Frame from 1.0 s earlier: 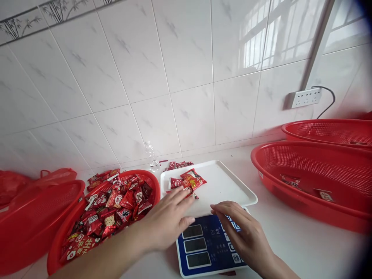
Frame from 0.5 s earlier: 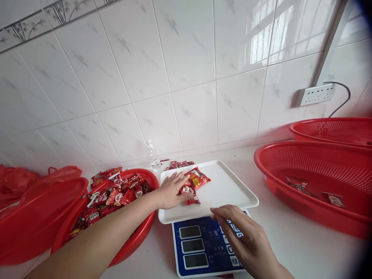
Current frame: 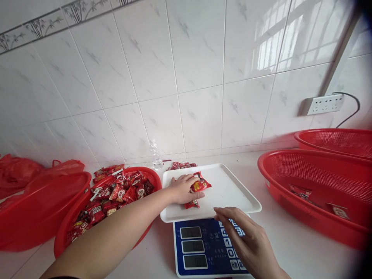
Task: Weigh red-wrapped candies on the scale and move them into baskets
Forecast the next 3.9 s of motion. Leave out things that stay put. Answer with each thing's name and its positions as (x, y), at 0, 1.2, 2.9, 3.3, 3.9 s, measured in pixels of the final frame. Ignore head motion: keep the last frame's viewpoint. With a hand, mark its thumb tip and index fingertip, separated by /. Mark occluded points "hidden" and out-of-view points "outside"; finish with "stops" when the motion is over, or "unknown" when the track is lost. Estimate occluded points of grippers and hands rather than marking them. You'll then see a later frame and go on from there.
large red and yellow candy packet: (201, 184) (199, 183) (91, 159) (76, 179) (56, 207)
bunch of small red-wrapped candies: (192, 203) (192, 203) (192, 203) (192, 203) (192, 188)
left hand: (207, 193)/(200, 178) (153, 200)/(152, 196) (98, 160)/(96, 161) (86, 175)/(82, 176) (197, 190)/(195, 187)

